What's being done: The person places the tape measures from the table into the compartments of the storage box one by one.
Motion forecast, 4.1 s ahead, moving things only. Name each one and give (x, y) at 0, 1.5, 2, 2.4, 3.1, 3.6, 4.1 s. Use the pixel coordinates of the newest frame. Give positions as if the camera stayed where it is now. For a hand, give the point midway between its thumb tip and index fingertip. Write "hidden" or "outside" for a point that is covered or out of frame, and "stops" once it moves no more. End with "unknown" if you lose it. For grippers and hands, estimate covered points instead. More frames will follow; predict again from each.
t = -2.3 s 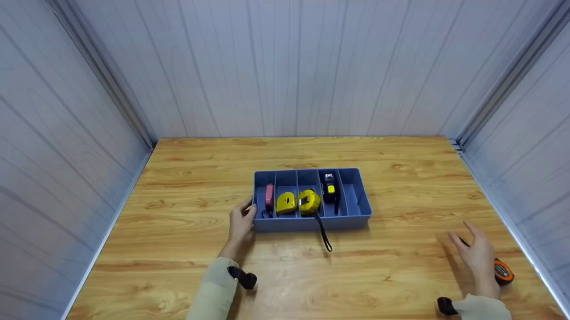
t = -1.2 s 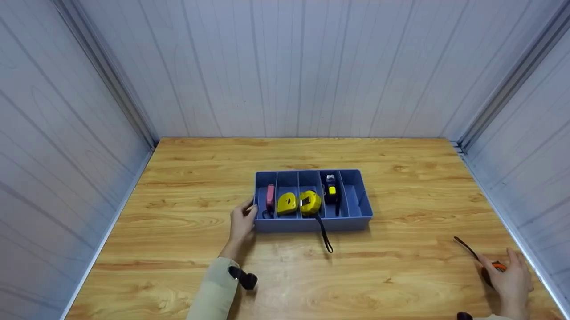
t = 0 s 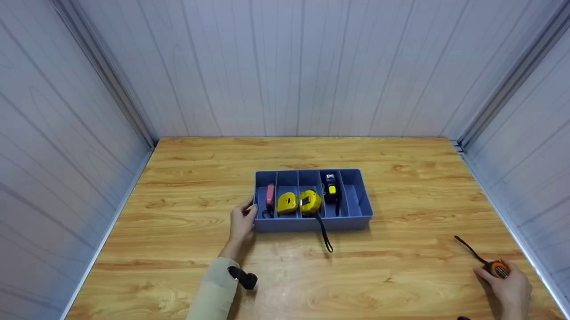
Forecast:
orange and black tape measure: (497, 271) (478, 253) (468, 242) (455, 230) (438, 216) (427, 208) (413, 201)
right hand: (488, 262) (468, 246) (457, 235) (445, 224) (427, 210) (414, 203) (400, 197)

